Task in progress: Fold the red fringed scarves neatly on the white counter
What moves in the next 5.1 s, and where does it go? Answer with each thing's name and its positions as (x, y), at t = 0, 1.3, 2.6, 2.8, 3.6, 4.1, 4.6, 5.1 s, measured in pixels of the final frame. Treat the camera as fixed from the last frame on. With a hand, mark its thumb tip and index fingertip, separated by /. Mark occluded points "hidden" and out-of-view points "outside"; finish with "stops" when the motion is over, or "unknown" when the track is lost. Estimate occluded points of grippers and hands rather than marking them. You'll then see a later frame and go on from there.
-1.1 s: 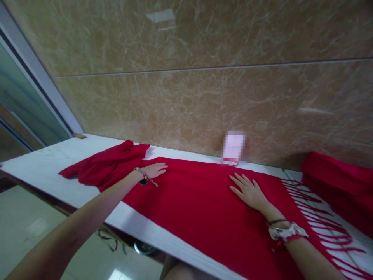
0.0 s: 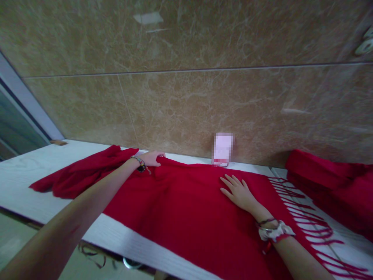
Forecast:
red fringed scarf: (178, 202) (176, 199) (176, 204) (174, 205) (166, 206) (171, 208) (180, 206) (180, 205)
left hand: (159, 164)/(164, 160) (171, 164)/(171, 152) (166, 184)/(166, 166) (164, 182)/(165, 164) (145, 217)/(154, 185) (165, 190)/(163, 174) (189, 173)/(180, 160) (180, 174)/(174, 160)

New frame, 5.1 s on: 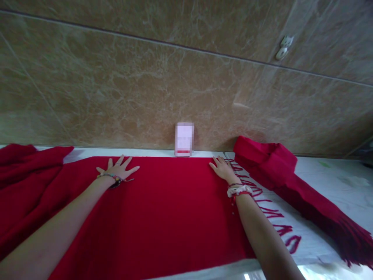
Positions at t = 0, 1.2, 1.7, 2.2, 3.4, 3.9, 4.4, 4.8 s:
red fringed scarf: (140, 206) hidden (132, 204) (131, 208) (128, 207) (131, 209) (142, 201) (143, 201)

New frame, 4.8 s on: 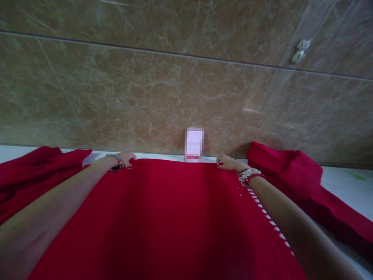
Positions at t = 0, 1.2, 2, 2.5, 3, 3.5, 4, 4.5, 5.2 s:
red fringed scarf: (152, 206) (117, 244) (143, 189) (144, 186) (142, 185) (143, 189) stops
left hand: (130, 167)/(132, 165) (47, 250)/(71, 235) (120, 186)/(126, 170) (115, 186)/(128, 183) (90, 176)/(108, 175) (71, 202)/(99, 195) (67, 206)/(96, 197) (71, 216)/(91, 210) (163, 189)/(164, 173)
right hand: (220, 165)/(216, 165) (277, 252)/(265, 245) (217, 188)/(212, 177) (214, 199)/(206, 191) (243, 189)/(234, 186) (248, 205)/(235, 199) (251, 207)/(236, 201) (252, 209)/(237, 201) (179, 201)/(176, 186)

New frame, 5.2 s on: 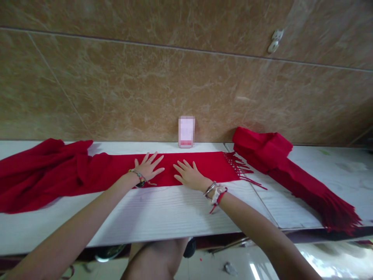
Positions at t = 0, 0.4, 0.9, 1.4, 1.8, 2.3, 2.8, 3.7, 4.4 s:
left hand: (161, 169)/(161, 157) (164, 173)/(161, 160) (177, 165)/(171, 154) (169, 164)/(161, 154) (167, 164)/(160, 154) (154, 160)/(145, 153) (146, 164)/(139, 156) (148, 165)/(141, 157) unknown
right hand: (175, 177)/(173, 166) (204, 174)/(200, 166) (184, 164)/(184, 155) unknown

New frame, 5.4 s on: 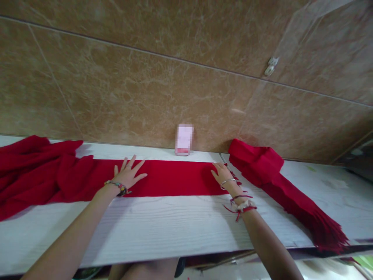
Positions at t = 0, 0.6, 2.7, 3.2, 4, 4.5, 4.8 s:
left hand: (145, 173)/(143, 162) (146, 181)/(140, 166) (139, 180)/(142, 167) (145, 175)/(142, 165) (164, 196)/(169, 187) (163, 189)/(173, 184) (165, 188)/(172, 185)

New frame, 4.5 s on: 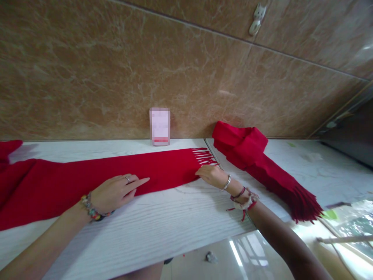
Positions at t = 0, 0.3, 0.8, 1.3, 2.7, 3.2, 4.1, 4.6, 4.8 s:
red fringed scarf: (108, 177) (109, 177) (108, 175) (108, 173) (106, 168) (102, 147) (107, 170) (102, 177) (100, 179)
left hand: (135, 188)/(149, 180) (137, 187)/(149, 181) (121, 182)/(142, 177) (118, 180)/(141, 174) (113, 170)/(130, 161) (95, 130)/(103, 134) (141, 160)/(151, 153) (129, 154)/(138, 154) (129, 156)/(140, 164)
right hand: (199, 175)/(194, 176) (201, 170)/(197, 173) (205, 171)/(200, 172) (203, 179)/(197, 178) (205, 161)/(202, 163) (208, 130)/(207, 134) (211, 121)/(213, 124) (213, 126)/(215, 131) (220, 124)/(221, 129)

